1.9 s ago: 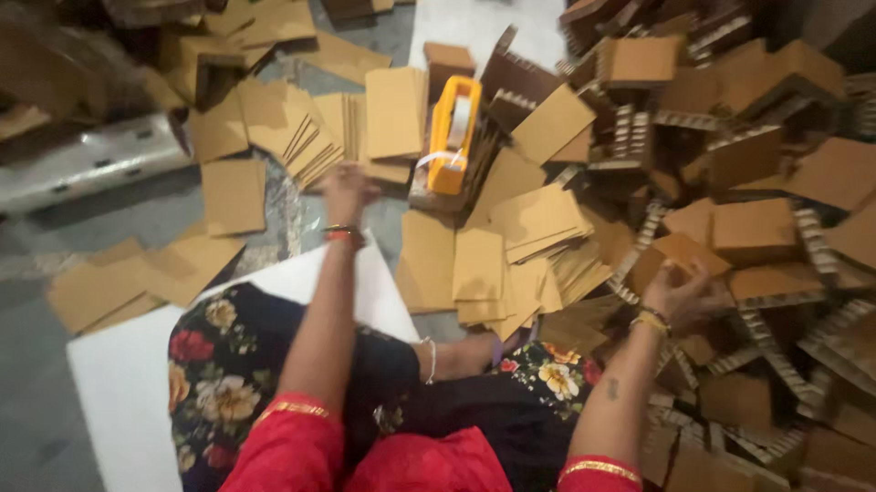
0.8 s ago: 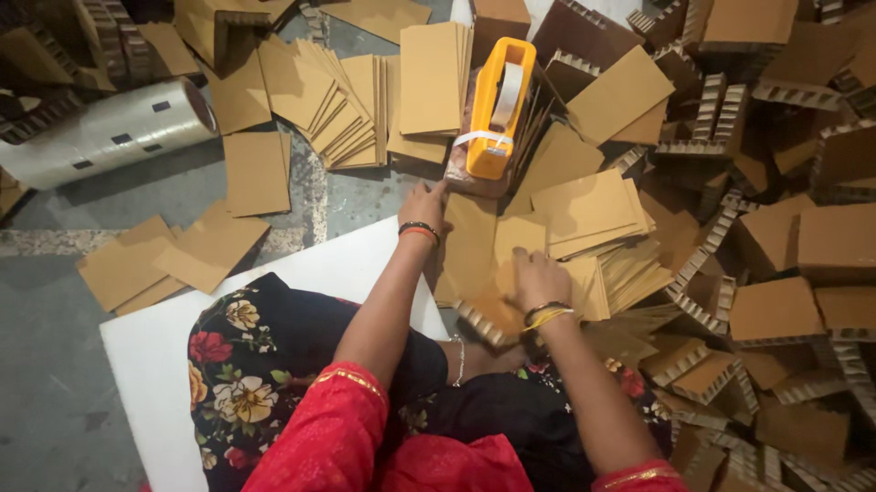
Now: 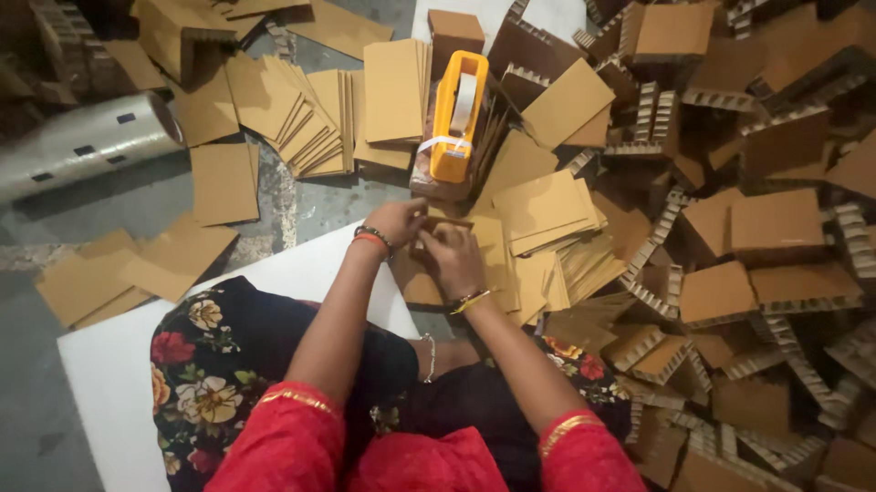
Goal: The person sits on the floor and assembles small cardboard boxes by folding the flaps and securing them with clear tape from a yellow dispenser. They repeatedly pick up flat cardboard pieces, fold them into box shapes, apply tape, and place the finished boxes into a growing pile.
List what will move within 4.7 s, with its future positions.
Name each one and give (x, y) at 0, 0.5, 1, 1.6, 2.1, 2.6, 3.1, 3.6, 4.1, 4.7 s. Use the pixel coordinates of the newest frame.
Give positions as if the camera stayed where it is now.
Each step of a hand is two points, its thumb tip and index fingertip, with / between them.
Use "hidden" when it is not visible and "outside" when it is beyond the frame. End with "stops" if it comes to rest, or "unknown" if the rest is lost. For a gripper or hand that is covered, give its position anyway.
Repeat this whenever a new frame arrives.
honeycomb cardboard corner piece: (424, 267) (439, 268) (439, 271) (445, 274) (443, 265) (452, 252) (442, 223) (446, 232) stops
tan folding card sheet: (445, 223) (433, 235) (428, 235) (424, 231) hidden hidden hidden hidden hidden hidden
tan folding card sheet: (490, 249) (490, 249) (538, 232) (453, 261) (438, 283) (447, 273) (444, 245) (451, 244) (444, 240) (443, 247)
left hand: (423, 219)/(423, 208) (418, 240)/(423, 230) (417, 243)/(426, 236) (439, 254)/(444, 237) (438, 266)/(440, 236) (445, 260)/(445, 218) (435, 224)/(431, 206) (440, 227)/(430, 214) (439, 223)/(435, 205) (437, 226)/(434, 201)
right hand: (416, 256)/(417, 237) (490, 235)/(482, 225) (545, 232)/(567, 210) (454, 272)/(485, 235) (447, 263)/(463, 235) (455, 256)/(452, 242) (499, 171)/(486, 167) (462, 140)/(465, 148) (457, 212)/(454, 213) (445, 217)/(477, 193)

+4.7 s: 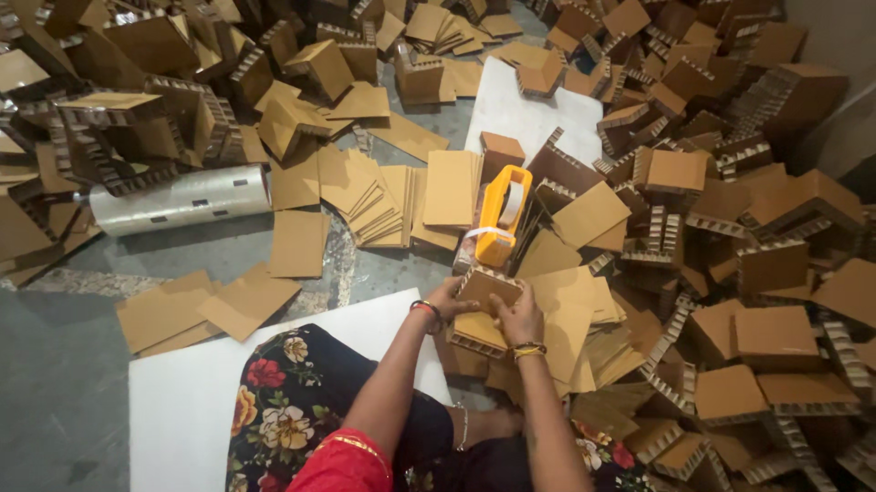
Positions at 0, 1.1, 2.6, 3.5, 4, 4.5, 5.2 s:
honeycomb cardboard corner piece: (483, 309) (508, 332) (502, 331) (499, 329) (493, 314) (481, 314) (487, 319)
left hand: (480, 305)/(477, 284) (495, 325)/(513, 306) (487, 315)/(501, 306) (489, 315)/(499, 303) (487, 294)/(482, 279) (480, 284)/(475, 274) (471, 306)/(484, 287)
right hand: (491, 297)/(518, 280) (520, 314)/(512, 308) (517, 329)/(523, 307) (506, 327)/(517, 312) (524, 238)/(524, 236) (502, 300)/(499, 296) (505, 258)/(502, 262)

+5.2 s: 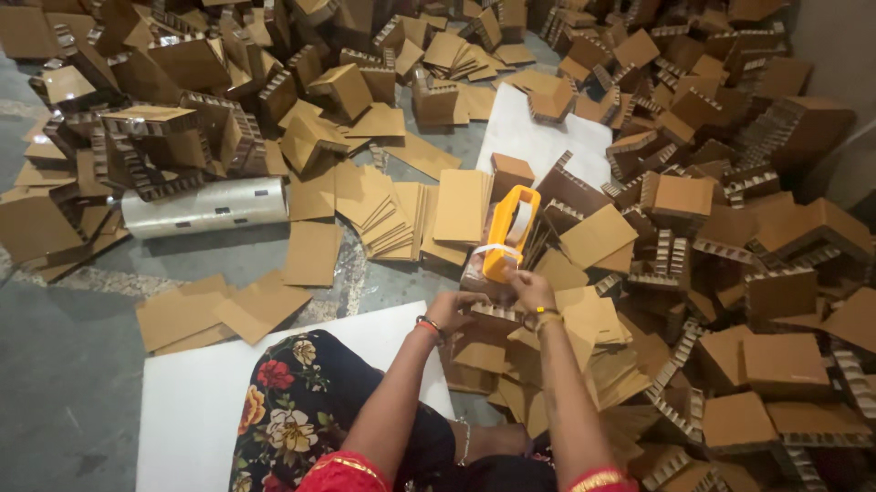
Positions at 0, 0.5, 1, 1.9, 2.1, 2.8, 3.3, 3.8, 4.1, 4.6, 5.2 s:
honeycomb cardboard corner piece: (487, 332) (527, 346) (495, 325) (477, 307) (479, 319) (483, 320) (486, 310) (488, 315) (489, 311) (510, 319) (325, 142)
left hand: (472, 319)/(485, 300) (515, 332)/(532, 319) (495, 325)/(500, 288) (475, 303)/(478, 297) (476, 309)/(480, 302) (480, 302)/(480, 306) (483, 299)/(486, 303) (483, 305)/(485, 304) (487, 302)/(488, 295) (505, 326)/(507, 298) (324, 219)/(347, 191)
right hand: (507, 271)/(504, 276) (536, 320)/(530, 323) (500, 331)/(513, 312) (529, 260)/(525, 259) (505, 244)/(509, 244) (492, 320)/(520, 295) (492, 299)/(495, 288) (499, 267)/(497, 274) (500, 269)/(497, 272) (518, 303)/(509, 306) (567, 320)/(564, 316)

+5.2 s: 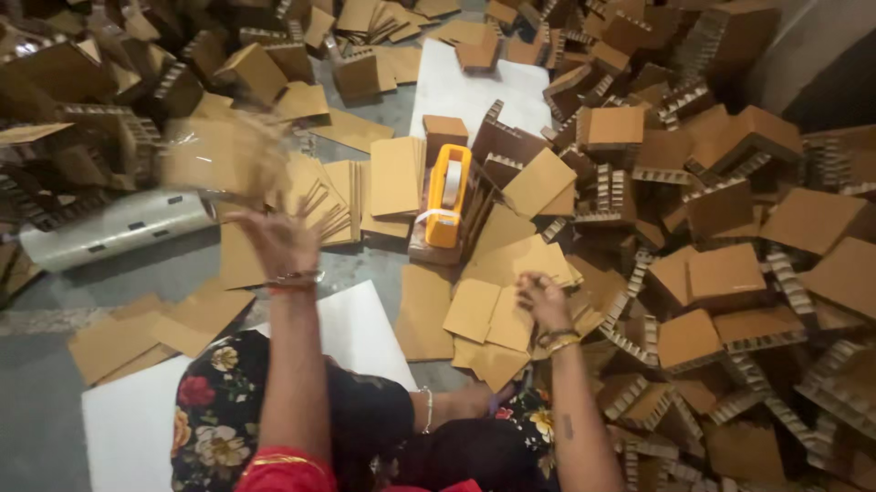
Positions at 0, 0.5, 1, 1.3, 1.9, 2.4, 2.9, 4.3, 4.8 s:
honeycomb cardboard corner piece: (601, 202) (602, 208) (527, 280) (439, 354) (435, 340) (434, 330) (446, 322) (453, 306) (455, 303)
tan folding card sheet: (489, 313) (489, 313) (489, 313) (489, 313) (489, 313) (489, 313) (488, 312) (447, 331) (450, 326)
left hand: (242, 234)/(262, 200) (420, 299)/(417, 289) (430, 301)/(415, 274) (422, 291)/(415, 270) (432, 285)/(428, 271) (445, 289)/(443, 295) (425, 310)/(436, 298) (439, 307)/(432, 276) (445, 308)/(442, 293)
right hand: (526, 280)/(523, 277) (579, 231)/(596, 207) (526, 301)/(542, 282) (453, 329)/(463, 283) (453, 332)/(447, 314) (448, 322)/(446, 304) (503, 303)/(515, 288) (455, 315)/(457, 297) (455, 306)/(461, 286)

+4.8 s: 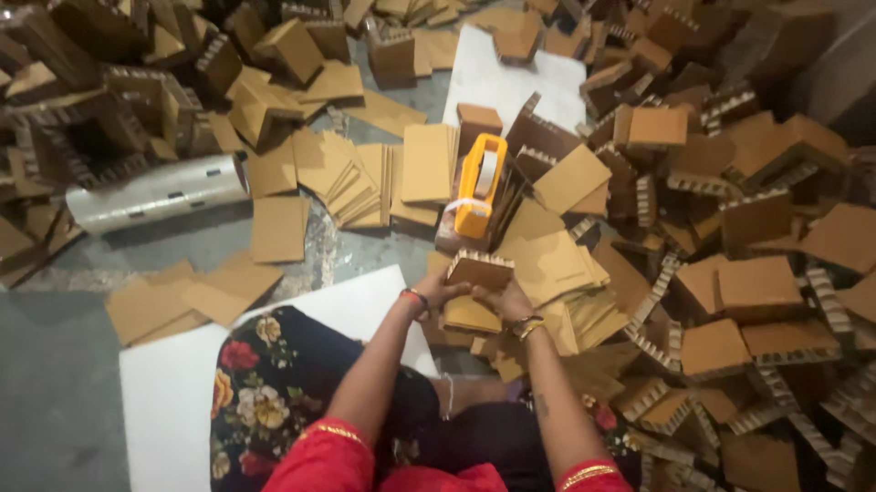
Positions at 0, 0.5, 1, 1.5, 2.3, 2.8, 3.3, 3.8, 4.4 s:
honeycomb cardboard corner piece: (476, 287) (470, 289) (465, 293) (466, 294) (468, 295) (457, 276) (462, 279) (461, 286) (481, 293)
left hand: (467, 290)/(463, 275) (464, 286)/(459, 283) (460, 293)/(461, 280) (460, 295)/(458, 282) (475, 295)/(479, 264) (441, 270)/(445, 252) (449, 271)/(457, 256) (445, 263)/(458, 253) (465, 288)/(478, 281)
right hand: (476, 290)/(483, 271) (493, 216)/(490, 216) (472, 288)/(499, 262) (476, 238)/(484, 244) (493, 301)/(498, 272) (504, 272)/(512, 266) (499, 216)/(491, 226) (469, 288)/(487, 270) (488, 272)/(485, 272)

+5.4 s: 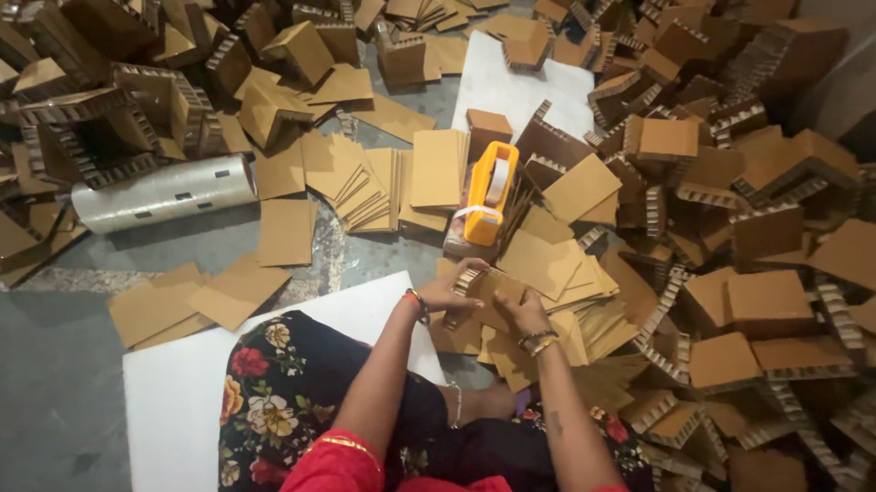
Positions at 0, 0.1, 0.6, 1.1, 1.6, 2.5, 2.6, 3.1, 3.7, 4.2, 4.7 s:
honeycomb cardboard corner piece: (482, 295) (479, 287) (476, 285) (473, 280) (490, 279) (431, 203) (389, 190) (177, 122) stops
honeycomb cardboard corner piece: (654, 338) (654, 338) (654, 338) (654, 338) (654, 338) (654, 338) (656, 337) (557, 272) (462, 321) (458, 317) (461, 314)
left hand: (478, 306)/(486, 268) (477, 300)/(483, 266) (474, 292)/(477, 263) (477, 295)/(475, 263) (482, 302)/(485, 263) (390, 244)/(410, 194) (288, 210)/(316, 182) (447, 261)/(440, 258) (433, 271)/(437, 255) (438, 268)/(438, 255) (458, 324)/(464, 294)
right hand: (499, 294)/(503, 286) (500, 273)/(507, 268) (494, 251)/(492, 251) (477, 285)/(499, 256) (491, 243)/(494, 249) (559, 306)/(563, 298) (630, 300)/(636, 297) (570, 320)/(563, 311) (476, 310)/(489, 284) (479, 304)/(467, 290) (480, 316)/(479, 292)

